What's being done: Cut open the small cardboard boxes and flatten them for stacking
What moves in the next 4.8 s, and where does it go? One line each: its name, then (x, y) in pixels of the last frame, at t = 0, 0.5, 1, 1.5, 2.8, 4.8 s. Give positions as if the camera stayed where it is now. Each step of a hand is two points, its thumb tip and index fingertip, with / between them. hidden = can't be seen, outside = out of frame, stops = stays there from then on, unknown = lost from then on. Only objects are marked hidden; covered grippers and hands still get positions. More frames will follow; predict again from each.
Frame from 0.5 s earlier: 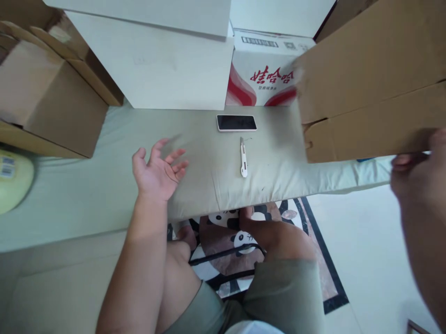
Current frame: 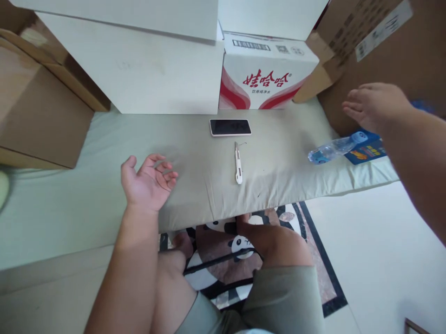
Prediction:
small brown cardboard box with tabbed flaps: (36, 113) (36, 113) (21, 119) (119, 147) (211, 173) (212, 148)
right hand: (340, 95)/(355, 89) (260, 116)/(260, 111) outside (124, 158)/(134, 159) unknown

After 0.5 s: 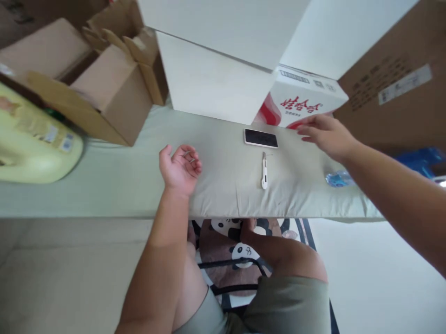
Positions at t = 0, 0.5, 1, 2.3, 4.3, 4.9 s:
small brown cardboard box with tabbed flaps: (98, 93) (105, 98) (168, 135) (238, 173) (247, 151) (239, 164)
left hand: (166, 139)/(187, 151) (129, 149)/(140, 158) (88, 171)/(96, 178) (196, 157)/(222, 145) unknown
right hand: (298, 131)/(300, 127) (98, 133)/(91, 126) (199, 142)/(211, 144) unknown

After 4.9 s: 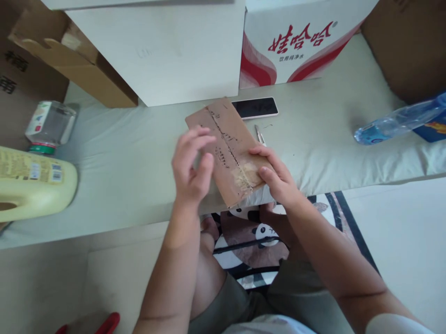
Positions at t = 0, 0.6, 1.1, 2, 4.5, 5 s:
white utility knife: (261, 137) (266, 151) (317, 139) hidden hidden (292, 144)
left hand: (207, 155)/(215, 146) (216, 160)/(231, 152) (219, 158)/(232, 151) (220, 159)/(234, 151) (218, 159)/(234, 152) (212, 159)/(226, 154)
right hand: (259, 168)/(246, 155) (263, 166)/(264, 147) (289, 161)/(299, 142) unknown

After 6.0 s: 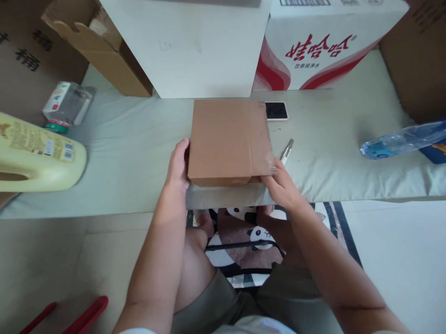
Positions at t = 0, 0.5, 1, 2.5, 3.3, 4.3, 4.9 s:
small brown cardboard box with tabbed flaps: (229, 142) (236, 142) (245, 135) (244, 127) (241, 135) (238, 136) (236, 139)
left hand: (186, 134)/(195, 144) (193, 140)/(198, 138) (217, 169)/(211, 133) (205, 148)/(190, 141) (189, 139)/(194, 138) (164, 138)/(181, 142) (195, 147)/(193, 145)
right hand: (259, 170)/(250, 165) (270, 159)/(263, 161) (285, 155)/(286, 165) (283, 154)/(282, 163) (258, 173)/(256, 164) (276, 164)/(273, 168) (285, 158)/(278, 165)

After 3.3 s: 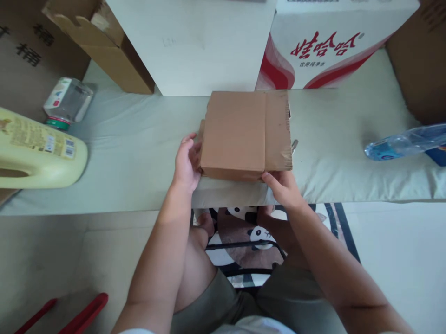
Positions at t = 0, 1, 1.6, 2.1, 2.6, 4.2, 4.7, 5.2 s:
small brown cardboard box with tabbed flaps: (244, 135) (241, 135) (239, 138) (236, 161) (224, 158) hidden hidden outside
left hand: (191, 137)/(196, 137) (166, 136)/(183, 140) (197, 146)/(196, 144) unknown
right hand: (260, 173)/(258, 164) (279, 164)/(276, 168) (288, 158)/(280, 165) (296, 164)/(291, 174) (300, 153)/(290, 166) unknown

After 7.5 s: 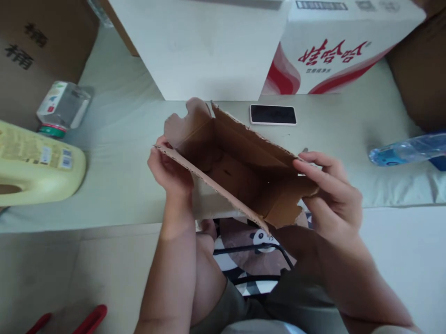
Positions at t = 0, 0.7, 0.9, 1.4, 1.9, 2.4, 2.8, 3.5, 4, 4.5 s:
small brown cardboard box with ragged flaps: (233, 169) (266, 169) (266, 173) (259, 190) (262, 186) (264, 189) (259, 176) (269, 141) (265, 140) (263, 149)
left hand: (151, 135)/(169, 157) (204, 149)/(220, 138) (200, 150)/(217, 143) (206, 166)/(223, 164) (225, 156)/(230, 141) (222, 155)/(236, 151) (196, 151)/(211, 143) (212, 147)/(212, 164) (230, 164)/(229, 188) (232, 185)/(229, 196)
right hand: (301, 190)/(289, 166) (305, 176)/(318, 166) (306, 177)/(316, 168) (307, 192)/(312, 187) (306, 198)/(297, 192) (314, 215)/(296, 198) (315, 210)/(326, 178) unknown

